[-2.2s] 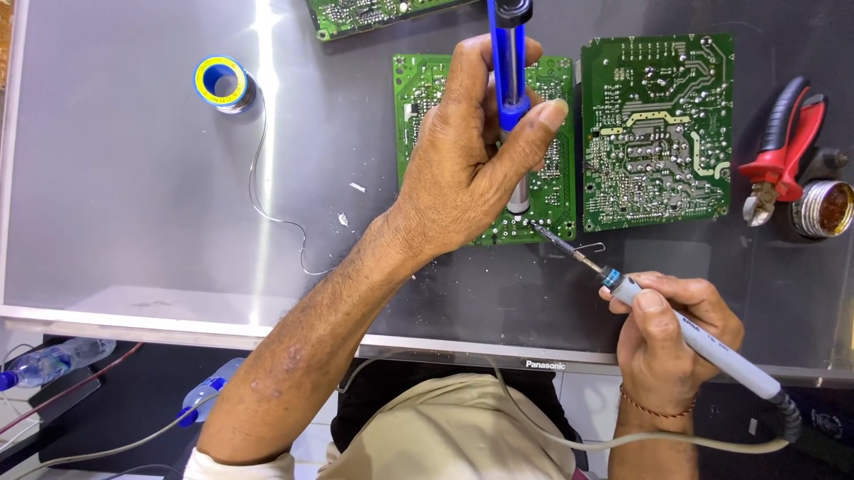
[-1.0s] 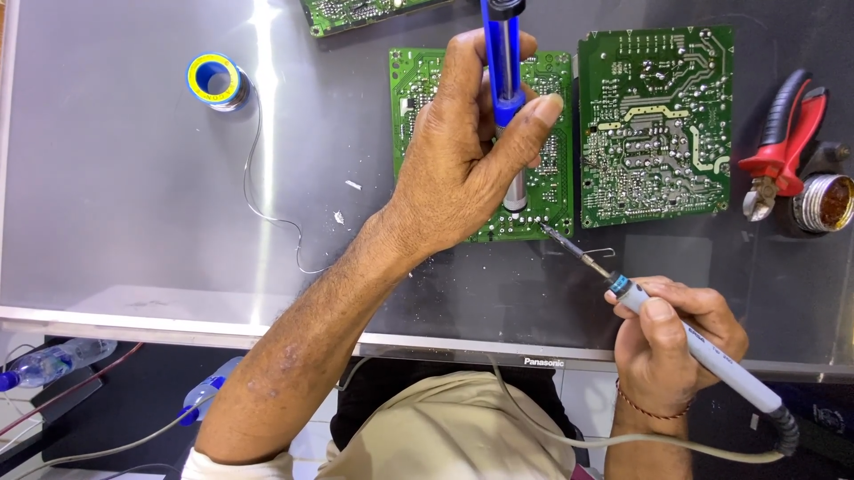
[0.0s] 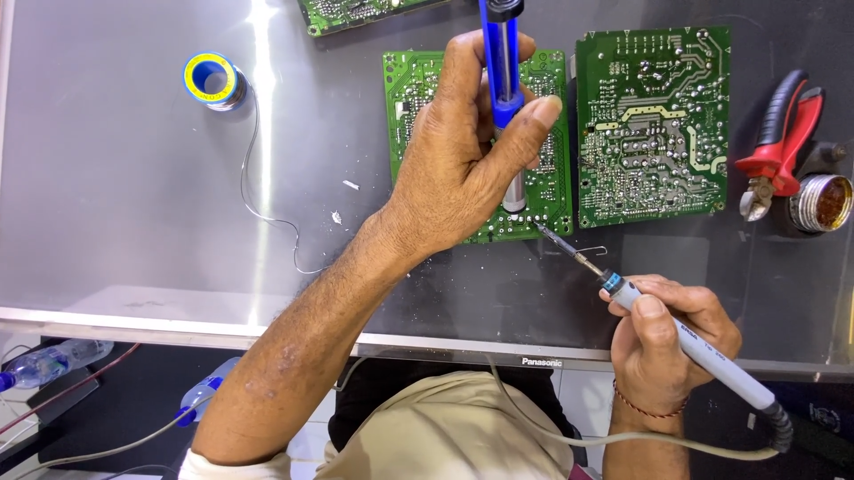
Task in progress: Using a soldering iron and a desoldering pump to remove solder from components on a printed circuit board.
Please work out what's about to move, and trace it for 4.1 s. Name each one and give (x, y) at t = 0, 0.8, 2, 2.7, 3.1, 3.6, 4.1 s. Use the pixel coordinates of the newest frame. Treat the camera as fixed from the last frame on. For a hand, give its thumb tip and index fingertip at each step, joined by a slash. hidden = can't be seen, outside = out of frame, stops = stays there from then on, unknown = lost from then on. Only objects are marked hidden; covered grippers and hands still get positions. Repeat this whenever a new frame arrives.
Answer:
grey soldering iron: (666, 323) (668, 318) (680, 304) (662, 323) stops
right hand: (642, 298)/(647, 294) (650, 294)/(649, 289) (663, 278)/(656, 279) (642, 302)/(651, 295) stops

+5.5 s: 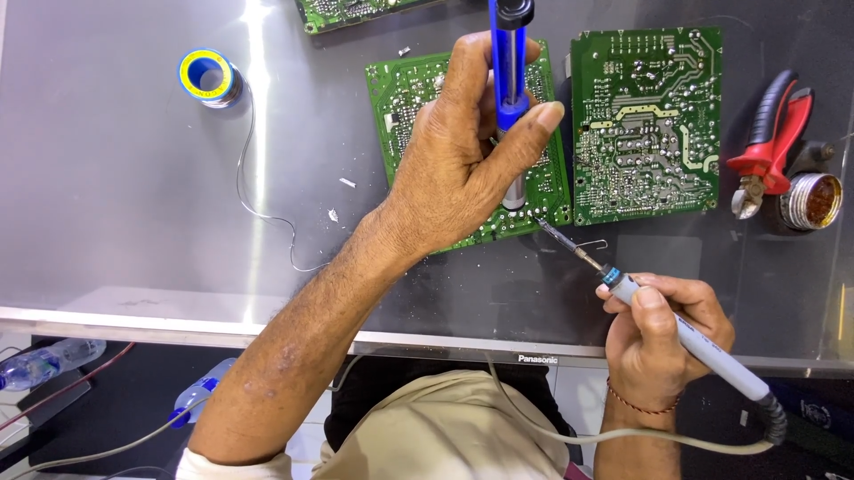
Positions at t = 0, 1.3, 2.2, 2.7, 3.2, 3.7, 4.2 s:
grey soldering iron: (663, 316) (664, 312) (683, 293) (681, 280) stops
right hand: (645, 291)/(644, 283) (646, 287)/(645, 283) (665, 274)/(660, 268) (663, 262)/(656, 259) stops

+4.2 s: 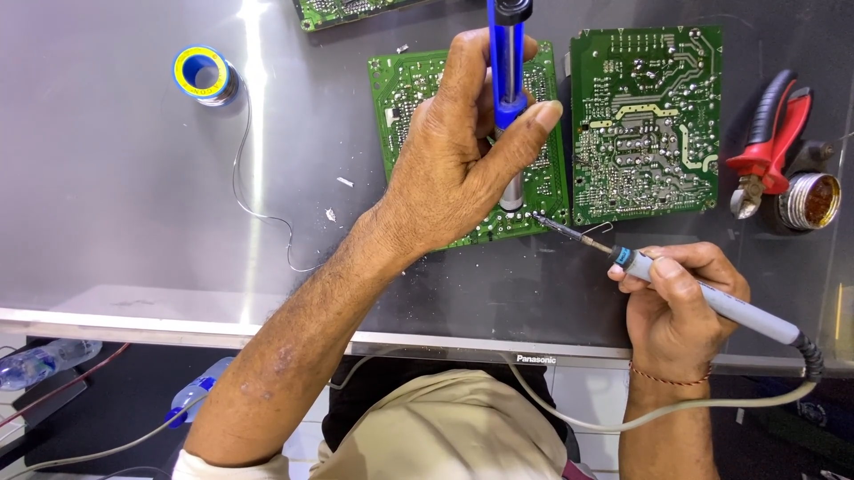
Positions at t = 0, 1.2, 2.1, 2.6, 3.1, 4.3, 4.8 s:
grey soldering iron: (678, 281) (676, 284) (674, 295) (670, 304) (668, 307) (664, 316) (662, 321)
right hand: (658, 266)/(652, 261) (657, 269)/(655, 266) (658, 272)/(649, 279) (656, 278)/(648, 281) (652, 282)/(648, 286) (645, 289)/(646, 299) (647, 293)/(648, 302)

